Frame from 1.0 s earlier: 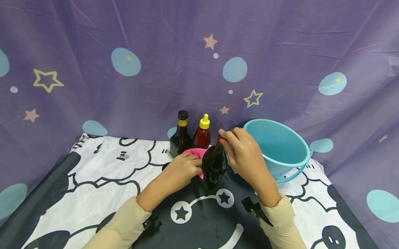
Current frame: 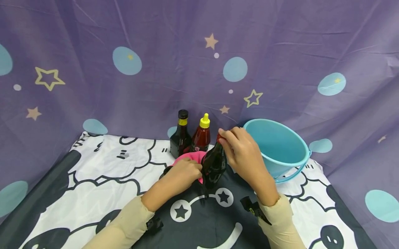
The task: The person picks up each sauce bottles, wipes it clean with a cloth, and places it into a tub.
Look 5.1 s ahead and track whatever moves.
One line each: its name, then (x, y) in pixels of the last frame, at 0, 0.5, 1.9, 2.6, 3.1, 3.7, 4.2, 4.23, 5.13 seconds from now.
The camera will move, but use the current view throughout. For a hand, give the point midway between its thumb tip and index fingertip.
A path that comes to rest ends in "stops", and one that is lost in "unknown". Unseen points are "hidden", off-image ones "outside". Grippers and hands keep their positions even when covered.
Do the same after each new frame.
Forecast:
pink cloth with black trim: (195, 158) (195, 157) (210, 142) (207, 142) (204, 143) (203, 145) (200, 147) (200, 147) (198, 152)
left hand: (193, 176) (192, 175) (209, 160) (207, 158) (206, 159) (204, 160) (202, 161) (202, 162) (194, 167)

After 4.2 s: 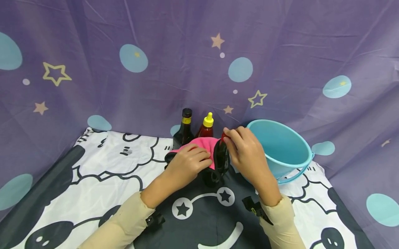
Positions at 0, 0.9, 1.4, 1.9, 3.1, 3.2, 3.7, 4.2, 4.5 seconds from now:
pink cloth with black trim: (204, 146) (201, 151) (198, 156) (195, 159) (203, 136) (209, 140) stops
left hand: (205, 160) (197, 165) (196, 173) (194, 178) (188, 136) (196, 142) (212, 155) stops

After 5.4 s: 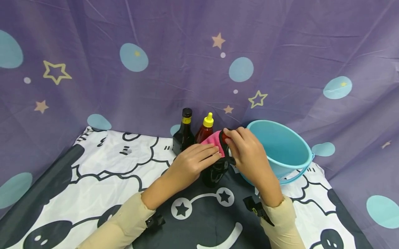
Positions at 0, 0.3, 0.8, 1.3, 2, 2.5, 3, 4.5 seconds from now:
pink cloth with black trim: (212, 141) (212, 141) (212, 141) (212, 142) (211, 144) (209, 145) (208, 146) (204, 149)
left hand: (210, 156) (210, 157) (210, 157) (210, 158) (209, 159) (209, 160) (206, 161) (204, 164)

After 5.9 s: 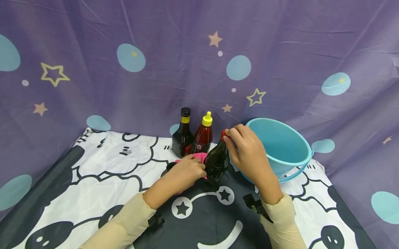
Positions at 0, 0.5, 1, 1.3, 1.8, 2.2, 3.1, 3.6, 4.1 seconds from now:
pink cloth with black trim: (198, 158) (195, 159) (192, 165) (199, 142) (213, 141) (212, 141) (210, 143) (208, 144) (206, 144)
left hand: (198, 177) (196, 178) (192, 159) (188, 140) (209, 155) (210, 156) (206, 160) (210, 161) (209, 163)

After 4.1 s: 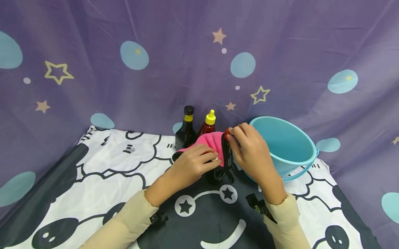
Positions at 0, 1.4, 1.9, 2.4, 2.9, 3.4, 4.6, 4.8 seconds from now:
dark sauce bottle with red cap: (223, 166) (223, 162) (224, 162) (223, 160) (221, 159) stops
pink cloth with black trim: (209, 143) (209, 145) (208, 144) (207, 145) (205, 147) (204, 147) (197, 156) (197, 156)
left hand: (212, 162) (210, 164) (210, 164) (209, 164) (205, 166) (205, 166) (198, 178) (198, 176)

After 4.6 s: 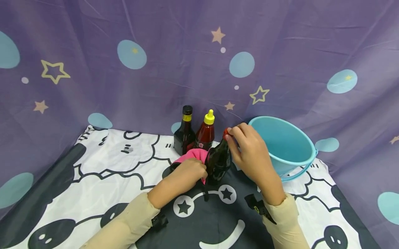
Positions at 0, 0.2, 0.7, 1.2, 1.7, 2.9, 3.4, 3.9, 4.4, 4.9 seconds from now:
pink cloth with black trim: (196, 156) (196, 156) (200, 143) (213, 137) (212, 140) (209, 145) (209, 146) (209, 146) (206, 148) (205, 148)
left hand: (197, 178) (196, 177) (188, 142) (205, 147) (210, 154) (205, 160) (203, 160) (203, 160) (201, 162) (200, 164)

